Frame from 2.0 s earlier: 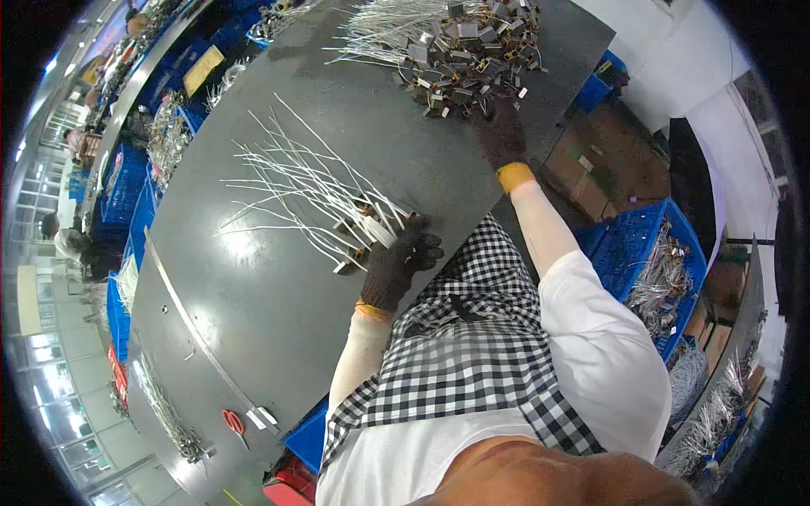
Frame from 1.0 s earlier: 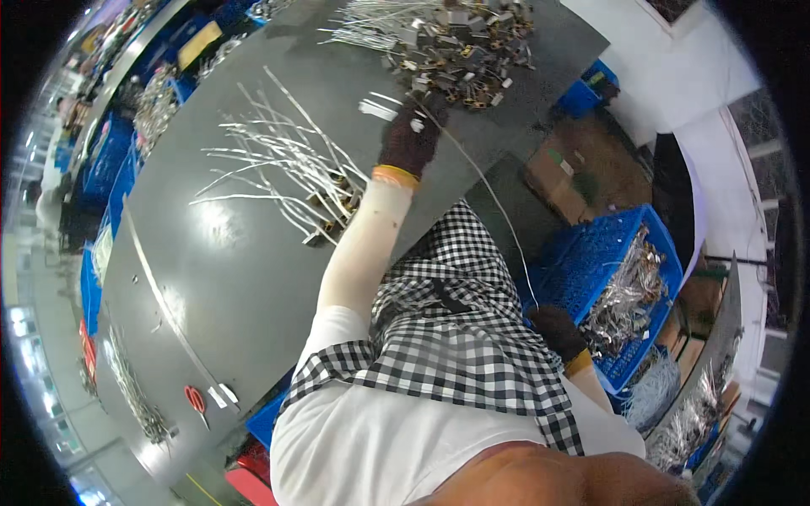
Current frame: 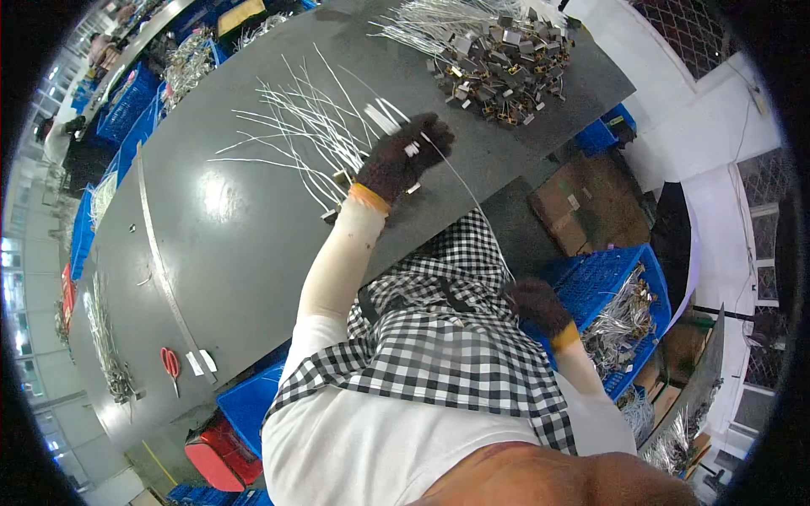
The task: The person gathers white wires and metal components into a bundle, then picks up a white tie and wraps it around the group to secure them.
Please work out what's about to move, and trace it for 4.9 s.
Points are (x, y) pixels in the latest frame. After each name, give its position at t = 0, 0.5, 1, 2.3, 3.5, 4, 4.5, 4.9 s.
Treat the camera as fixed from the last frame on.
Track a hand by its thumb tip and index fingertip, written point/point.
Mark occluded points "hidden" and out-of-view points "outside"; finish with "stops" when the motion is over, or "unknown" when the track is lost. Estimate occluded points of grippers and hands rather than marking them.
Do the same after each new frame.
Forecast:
bunch of short white sleeves: (386, 120) (360, 182) (304, 193) (463, 166) (391, 106) (408, 177) (318, 182) (403, 164)
single wire with metal end: (468, 192) (378, 158) (373, 123) hidden hidden hidden hidden hidden
single wire with metal end: hidden hidden hidden (518, 153) (479, 209) (398, 151) (372, 132) hidden
left hand: (416, 126)/(432, 119) (412, 198)/(415, 172) (346, 203)/(343, 184) (491, 203)/(492, 184) (417, 111)/(426, 105) (443, 213)/(449, 188) (339, 187)/(339, 186) (431, 183)/(437, 178)
right hand: (511, 299)/(504, 289) (417, 210)/(408, 177) (495, 114)/(508, 103) (522, 219)/(521, 220) (531, 342)/(526, 335) (449, 228)/(446, 213) (435, 200)/(437, 172) (529, 194)/(534, 189)

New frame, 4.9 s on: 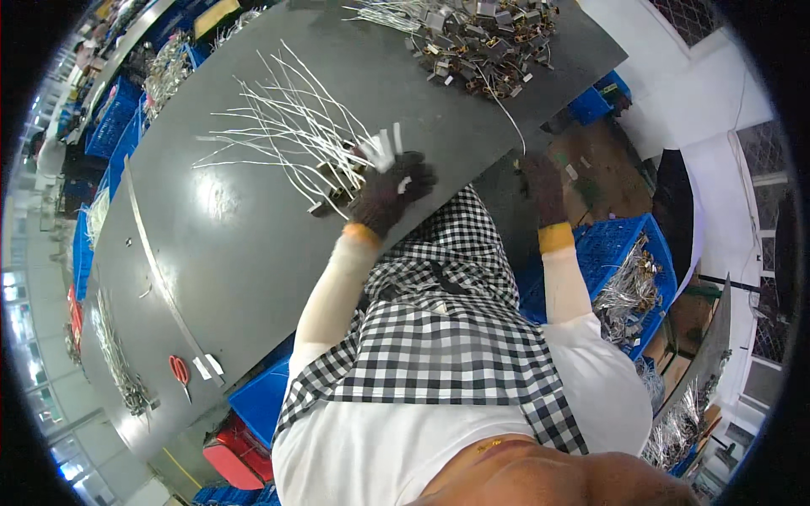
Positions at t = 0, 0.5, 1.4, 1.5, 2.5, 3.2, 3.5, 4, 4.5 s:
bunch of short white sleeves: (383, 148) (437, 111) (330, 112) (328, 115) (328, 132) (325, 84) (342, 88) (255, 113) (231, 128)
single wire with metal end: (501, 106) (508, 174) (439, 180) (438, 179) (435, 187) (445, 182) (453, 177) (372, 165) (363, 164)
left hand: (415, 166)/(421, 159) (468, 130)/(470, 119) (324, 94)/(333, 82) (338, 99)/(340, 84) (328, 112)/(336, 95) (362, 97)/(379, 85) (385, 105)/(404, 92) (276, 97)/(300, 74) (290, 106)/(283, 91)
right hand: (522, 169)/(527, 164) (542, 306)/(537, 303) (533, 307)/(528, 301) (537, 304)/(531, 299) (529, 298)/(523, 292) (524, 294)/(516, 293) (524, 294)/(516, 292) (475, 255)/(462, 255) (457, 252)/(446, 248)

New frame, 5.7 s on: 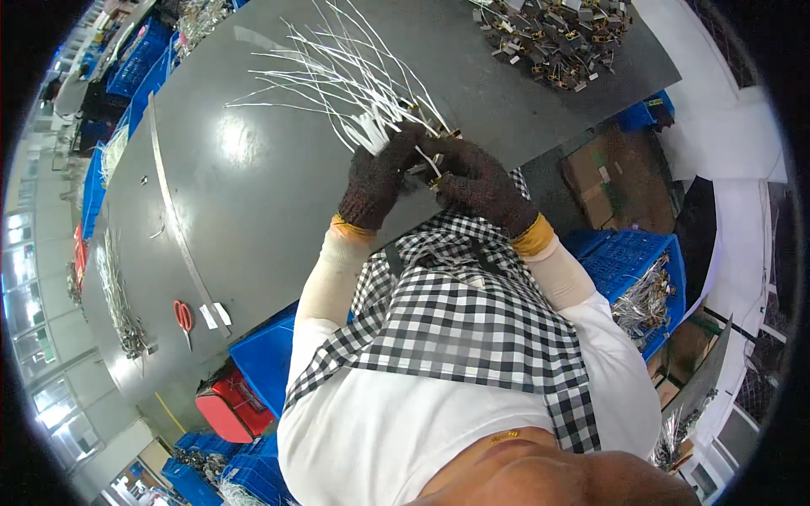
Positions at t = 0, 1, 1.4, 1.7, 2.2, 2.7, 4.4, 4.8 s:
bunch of short white sleeves: (368, 133) (526, 117) (509, 126) (507, 126) stops
single wire with metal end: (373, 108) (324, 102) (320, 100) hidden hidden hidden hidden hidden
left hand: (413, 143)/(419, 132) (354, 154)/(360, 141) (346, 169)/(352, 150) (363, 149)/(367, 124) (366, 139)/(372, 126) (351, 140)/(365, 134) (381, 144)/(396, 130) (385, 143)/(393, 131)
right hand: (444, 182)/(428, 149) (512, 117)/(507, 117) (506, 130)/(508, 116) stops

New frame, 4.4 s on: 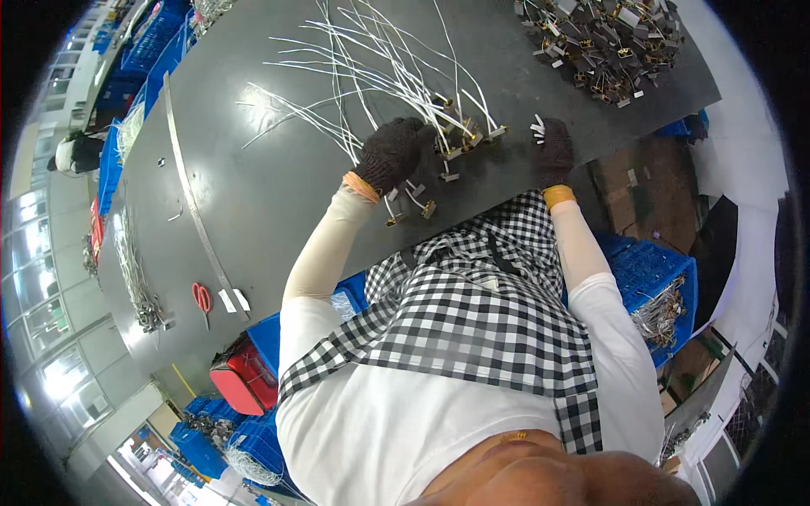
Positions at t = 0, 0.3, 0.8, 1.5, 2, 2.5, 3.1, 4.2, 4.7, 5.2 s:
bundle of white wires with metal ends: (392, 95) (397, 89) (394, 91) (396, 93) (383, 97) (371, 102) (372, 92) stops
bunch of short white sleeves: (538, 129) (538, 129) (540, 128) (539, 129) (529, 133) (459, 134) (548, 129) (545, 130) stops
left hand: (412, 143)/(429, 129) (417, 142)/(426, 129) (416, 158)/(426, 144) (415, 153)/(426, 137) (407, 155)/(414, 140) (402, 162)/(410, 145) (407, 129)/(425, 110) (406, 123)/(416, 112) (423, 111)/(423, 90) (415, 111)/(415, 104)
right hand: (536, 137)/(543, 121) (539, 138)/(543, 121) (538, 136)/(545, 118) (537, 138)/(544, 121) (523, 137)/(524, 118) (466, 148)/(453, 123) (545, 136)/(553, 126) (541, 140)/(547, 125) stops

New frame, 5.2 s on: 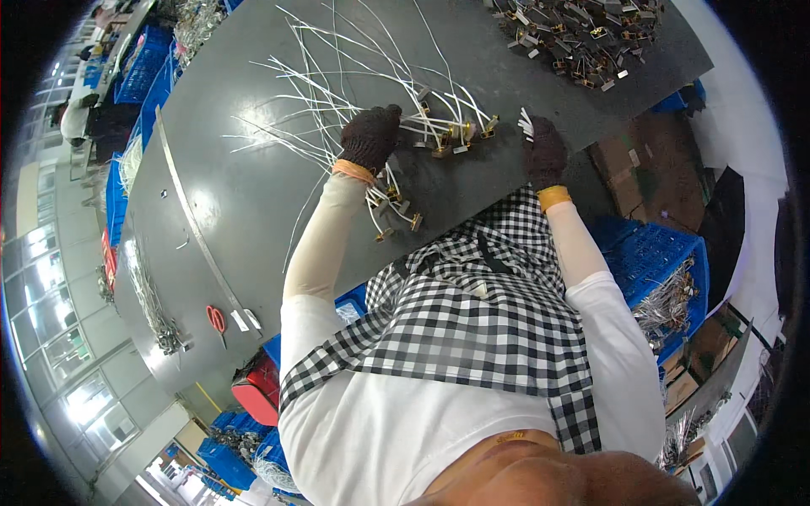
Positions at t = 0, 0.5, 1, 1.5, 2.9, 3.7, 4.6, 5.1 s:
bundle of white wires with metal ends: (348, 111) (347, 109) (352, 109) (353, 112) (343, 144) (328, 161) (309, 160) (260, 203)
bunch of short white sleeves: (525, 124) (525, 124) (523, 126) (523, 126) (382, 119) (342, 153) (439, 86) (437, 121)
single wire with metal end: hidden hidden hidden hidden hidden (379, 83) (404, 78) (390, 94)
left hand: (392, 124)/(392, 117) (432, 121)/(402, 119) (432, 127)/(397, 127) (414, 135)/(391, 131) (355, 168)/(342, 151) (333, 149)/(312, 161) (314, 159)/(281, 147) (247, 178)/(241, 180)
right hand: (524, 137)/(531, 120) (524, 138)/(531, 120) (523, 137)/(529, 118) (522, 138)/(527, 119) (395, 135)/(390, 118) (354, 174)/(353, 166) (454, 87)/(447, 76) (453, 126)/(445, 106)

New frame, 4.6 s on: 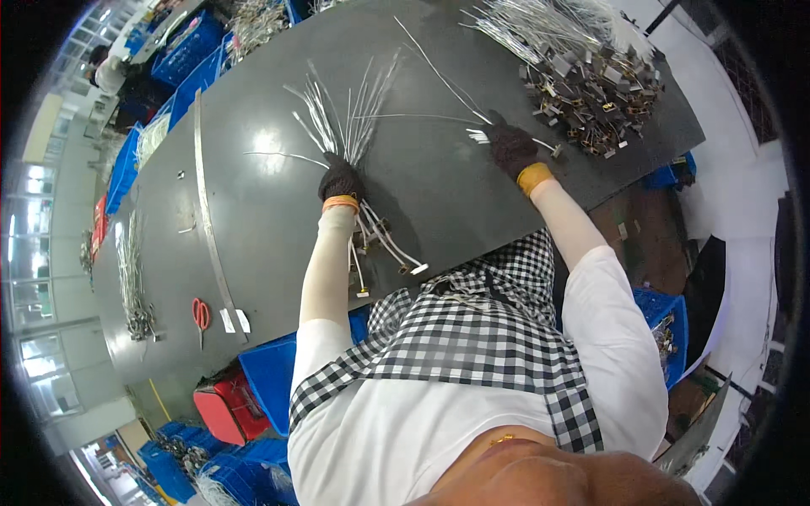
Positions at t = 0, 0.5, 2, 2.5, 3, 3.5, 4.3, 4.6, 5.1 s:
bundle of white wires with metal ends: (344, 175) (293, 198) (367, 153) (363, 167) (339, 169) (341, 154) (331, 123) (339, 119) (337, 137)
bunch of short white sleeves: (478, 135) (469, 165) (482, 166) stops
left hand: (350, 175)/(322, 155) (289, 169)/(281, 170) (330, 40)/(315, 2) (364, 33)/(342, 11) (272, 22)/outside (284, 13)/outside (266, 52)/(311, 33) (262, 44)/(307, 36) (323, 63)/(319, 40)
right hand: (489, 139)/(484, 129) (481, 174)/(476, 156) (226, 50)/outside (195, 42)/(161, 5) (146, 79)/(129, 14) unknown

